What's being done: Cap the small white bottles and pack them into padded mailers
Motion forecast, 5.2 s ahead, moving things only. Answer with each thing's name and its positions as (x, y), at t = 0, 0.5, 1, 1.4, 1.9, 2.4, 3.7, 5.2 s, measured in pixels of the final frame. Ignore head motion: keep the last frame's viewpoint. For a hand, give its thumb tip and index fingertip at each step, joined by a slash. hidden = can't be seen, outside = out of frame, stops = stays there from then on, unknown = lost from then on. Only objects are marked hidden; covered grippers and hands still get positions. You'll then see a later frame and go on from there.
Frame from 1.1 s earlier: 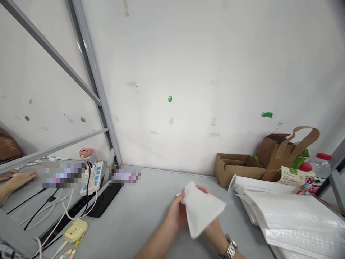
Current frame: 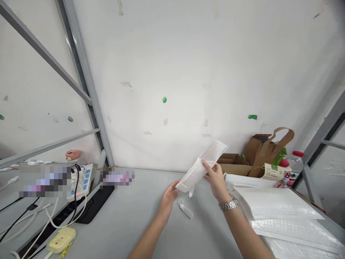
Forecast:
white padded mailer: (202, 166) (183, 155) (179, 175) (181, 175) (181, 175) (181, 175) (181, 175) hidden
white padded mailer: (276, 204) (276, 204) (276, 204) (276, 204) (266, 199) (195, 184) (161, 166) (175, 175)
small white bottle: (186, 210) (186, 210) (186, 210) (186, 210) (186, 210) (189, 229) (163, 206) hidden
left hand: (179, 188)/(181, 182) (181, 194)/(172, 183) (187, 214)/(173, 185) (188, 207)/(175, 185) (183, 196)/(172, 182) (198, 216)/(186, 185) (163, 183)/(160, 171) (178, 194)/(173, 184)
right hand: (204, 162)/(207, 161) (190, 166)/(186, 163) (176, 180)/(176, 173) (278, 216)/(256, 194) (270, 208)/(252, 192) (193, 205)/(183, 197) (188, 197)/(188, 192) (236, 190)/(230, 183)

